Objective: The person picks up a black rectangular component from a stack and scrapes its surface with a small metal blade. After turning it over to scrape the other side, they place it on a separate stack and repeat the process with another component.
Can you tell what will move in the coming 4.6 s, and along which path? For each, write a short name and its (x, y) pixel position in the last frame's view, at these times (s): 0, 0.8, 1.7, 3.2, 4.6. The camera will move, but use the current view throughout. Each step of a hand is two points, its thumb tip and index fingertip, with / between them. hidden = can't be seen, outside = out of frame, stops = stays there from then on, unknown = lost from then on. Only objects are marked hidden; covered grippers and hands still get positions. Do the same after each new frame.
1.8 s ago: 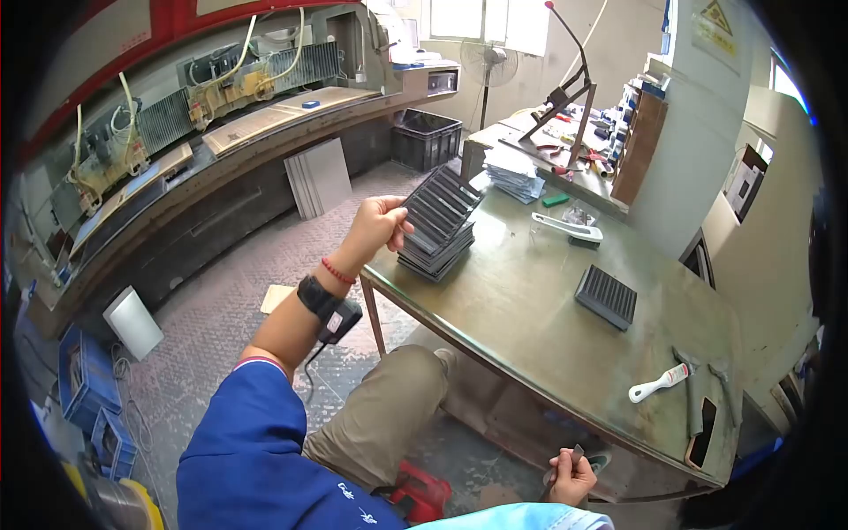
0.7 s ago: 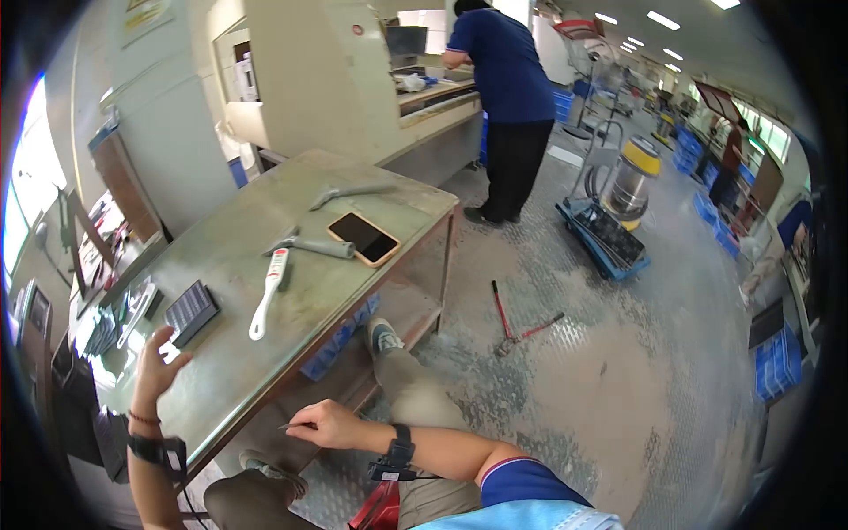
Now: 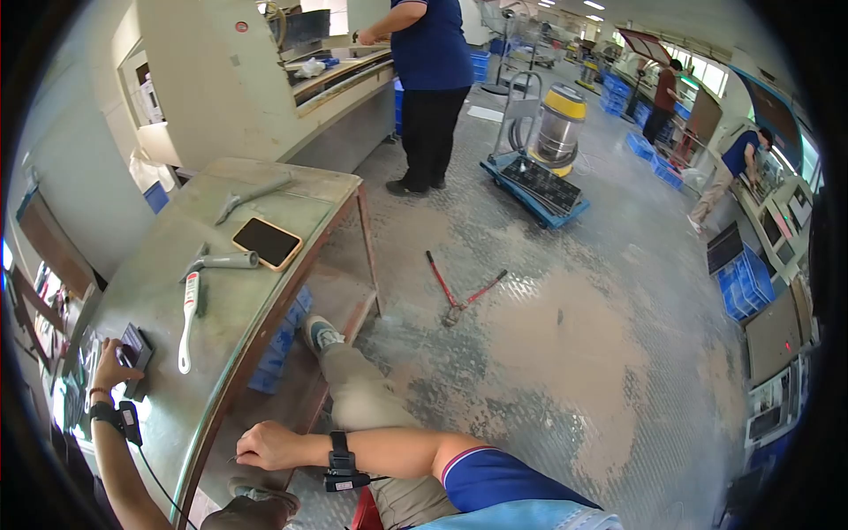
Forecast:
black rectangular circuit panel: (130, 351) (122, 348) (147, 414) (166, 415) (168, 417)
left hand: (136, 381)/(119, 344) (131, 379)/(104, 340) (168, 432)/(148, 414) (172, 453)/(160, 426) (169, 447)/(160, 423)
right hand: (242, 461)/(247, 456) (242, 462)/(246, 458) (184, 466)/(170, 440) (193, 414)/(190, 411) (194, 416)/(193, 413)

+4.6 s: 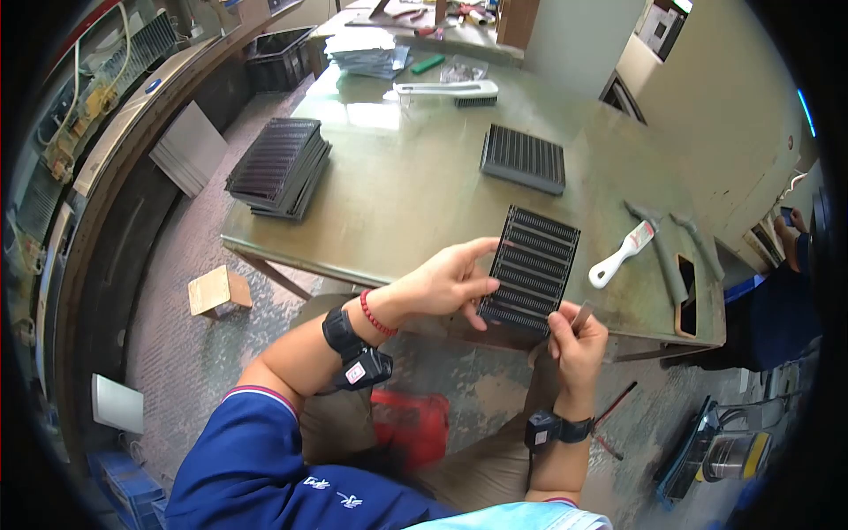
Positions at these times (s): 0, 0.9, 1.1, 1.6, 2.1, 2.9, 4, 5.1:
black rectangular circuit panel: (530, 270) (537, 270) (535, 269) (536, 269) (539, 267) (275, 148) (274, 155) (274, 155)
black rectangular circuit panel: (525, 155) (525, 155) (525, 155) (525, 155) (525, 155) (525, 155) (525, 155) (527, 354)
small metal blade: (580, 317) (586, 316) (586, 315) (587, 316) (587, 320) (592, 316) hidden (606, 343)
left hand: (496, 285)/(509, 252) (486, 312)/(507, 245) (488, 314)/(507, 244) (487, 313)/(504, 243) (493, 297)/(506, 252) (243, 169)/(234, 143) (506, 180)/(528, 115) (495, 355)/(507, 351)
right hand: (553, 314)/(550, 305) (559, 312)/(557, 302) (558, 312)/(556, 302) (561, 312)/(559, 303) (559, 314)/(559, 304) (570, 311)/(566, 307) (653, 504)/(636, 511) (572, 340)/(568, 353)

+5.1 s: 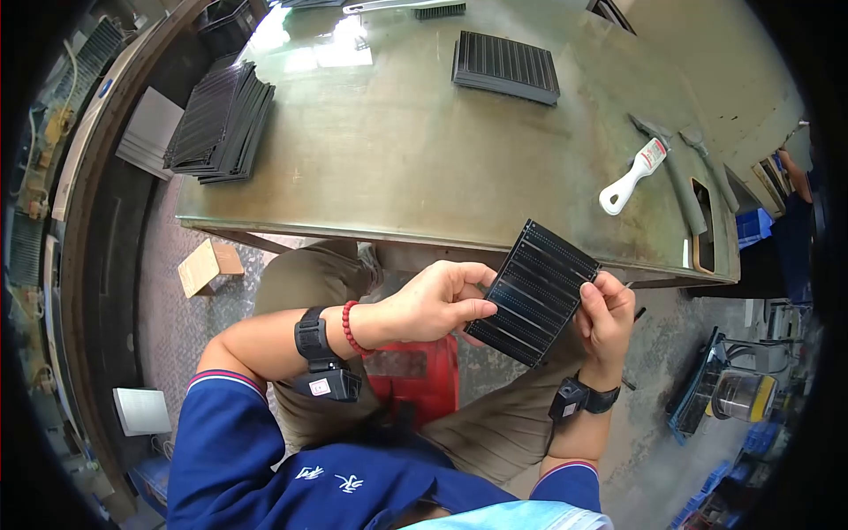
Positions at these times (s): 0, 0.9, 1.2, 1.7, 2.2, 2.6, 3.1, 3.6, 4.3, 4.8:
black rectangular circuit panel: (533, 293) (524, 304) (518, 313) (517, 315) (516, 314) (511, 317) (496, 297) (506, 279) (509, 300) (510, 300)
small metal blade: (625, 286) (544, 311) (515, 318) (506, 319) (507, 318) (507, 318) (531, 314) (556, 310) (515, 308) (512, 307)
left hand: (494, 306)/(507, 299) (494, 327)/(505, 263) (492, 333)/(503, 272) (489, 338)/(505, 276) (487, 336)/(506, 274) (483, 334)/(507, 277) (476, 322)/(498, 263) (484, 296)/(490, 247) (489, 323)/(505, 258) (488, 326)/(510, 260)
right hand: (585, 282)/(581, 297) (559, 328)/(567, 319) (530, 336)/(533, 309) (523, 340)/(522, 310) (524, 339)/(524, 309) (524, 342)/(525, 308) (533, 333)/(537, 307) (561, 318)/(568, 308) (530, 332)/(533, 301) (527, 333)/(530, 300)

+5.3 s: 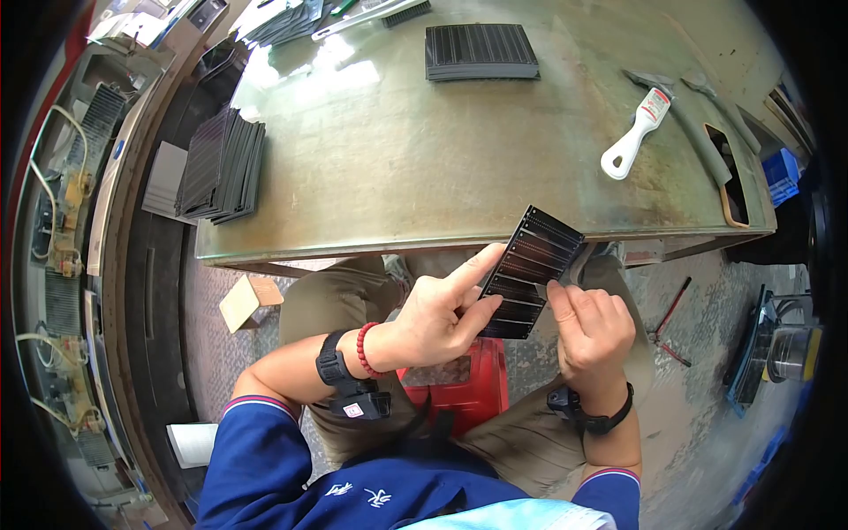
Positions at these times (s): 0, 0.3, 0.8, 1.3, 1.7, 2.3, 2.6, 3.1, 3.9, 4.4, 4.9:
black rectangular circuit panel: (526, 273) (524, 273) (535, 266) (552, 272) (547, 272) (533, 269) (535, 264) (527, 286) (516, 305) (517, 307) (514, 299)
small metal blade: (542, 290) (551, 282) (551, 302) (527, 300) (534, 297) (566, 273) (602, 274) (582, 278) (515, 299) (506, 298) (514, 293)
left hand: (490, 305)/(499, 237) (486, 303)/(496, 236) (496, 303)/(497, 230) (508, 310)/(516, 246) (505, 310)/(513, 251) (495, 302)/(499, 246) (493, 291)/(495, 228) (499, 291)/(508, 251) (502, 309)/(497, 233) (503, 316)/(500, 237) (498, 307)/(495, 237)
right hand: (560, 321)/(558, 282) (567, 318)/(565, 283) (568, 322)/(567, 290) (546, 327)/(545, 292) (550, 325)/(547, 290) (585, 298)/(583, 272) (600, 288)/(603, 268) (562, 296)/(563, 273) (539, 330)/(533, 292) (529, 327)/(522, 290) (535, 325)/(530, 285)

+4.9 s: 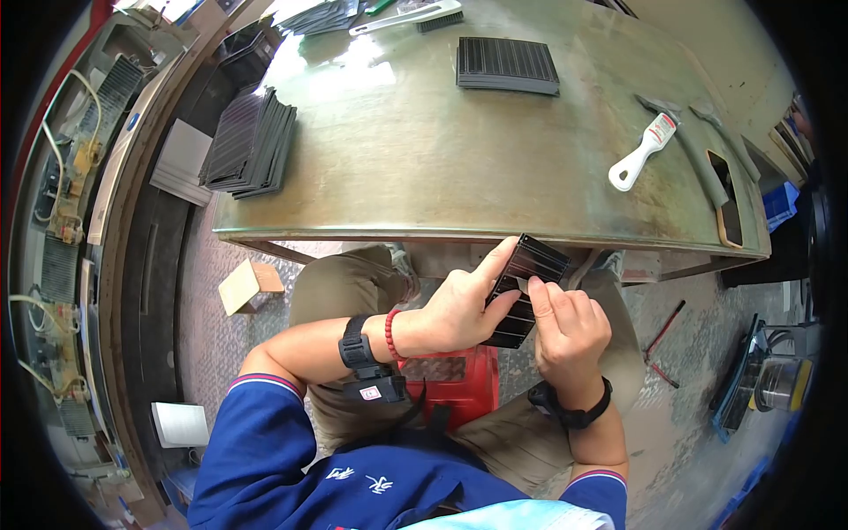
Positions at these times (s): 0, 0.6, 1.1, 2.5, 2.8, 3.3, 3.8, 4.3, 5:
black rectangular circuit panel: (522, 291) (514, 289) (514, 279) (533, 281) (526, 276) (520, 272) (527, 299) (522, 308) (518, 297)
small metal blade: (523, 285) (531, 285) (550, 284) (525, 292) (548, 279) (579, 272) (551, 280) (535, 280) (542, 277)
left hand: (506, 299)/(510, 233) (502, 296)/(503, 232) (498, 277)/(497, 217) (508, 300)/(516, 245) (509, 292)/(513, 240) (501, 271)/(493, 214) (514, 299)/(514, 226) (516, 312)/(526, 236) (508, 302)/(514, 229)
right hand: (541, 316)/(539, 278) (548, 315)/(545, 280) (562, 297)/(564, 279) (540, 309)/(540, 284) (559, 299)/(561, 277) (582, 284)/(583, 273) (566, 303)/(569, 273) (553, 308)/(554, 272) (556, 307)/(559, 271)

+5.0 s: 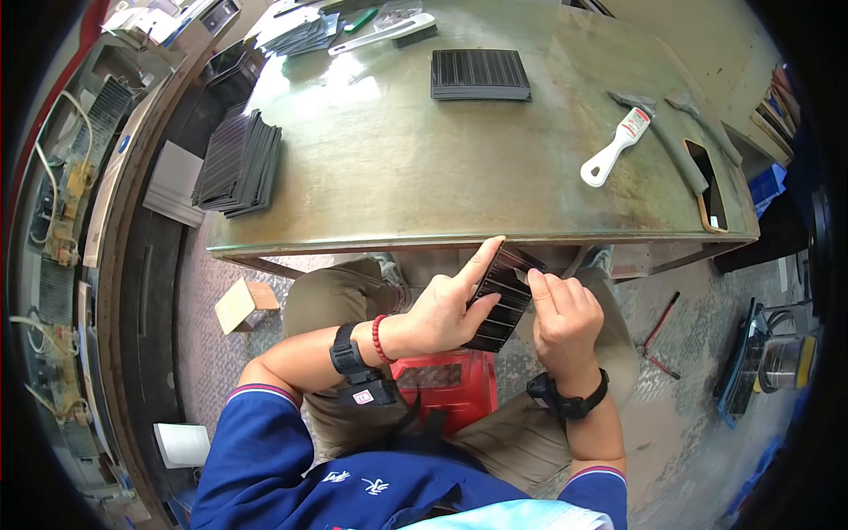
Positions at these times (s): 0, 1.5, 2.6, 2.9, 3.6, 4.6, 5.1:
black rectangular circuit panel: (500, 297) (516, 285) (502, 279) (498, 283) (503, 303) (494, 310) (485, 291)
small metal blade: (522, 276) (519, 279) (549, 265) (584, 262) (528, 280) (519, 281) (533, 279)
left hand: (491, 302)/(490, 232) (499, 299)/(503, 237) (481, 290)/(482, 235) (480, 277)/(472, 217) (494, 297)/(493, 240) (494, 305)/(503, 243) (474, 288)/(483, 228)
right hand: (538, 304)/(538, 269) (535, 300)/(533, 274) (565, 286)/(563, 267) (579, 274)/(577, 260) (551, 305)/(547, 270) (540, 307)/(536, 274) (554, 303)/(548, 278)

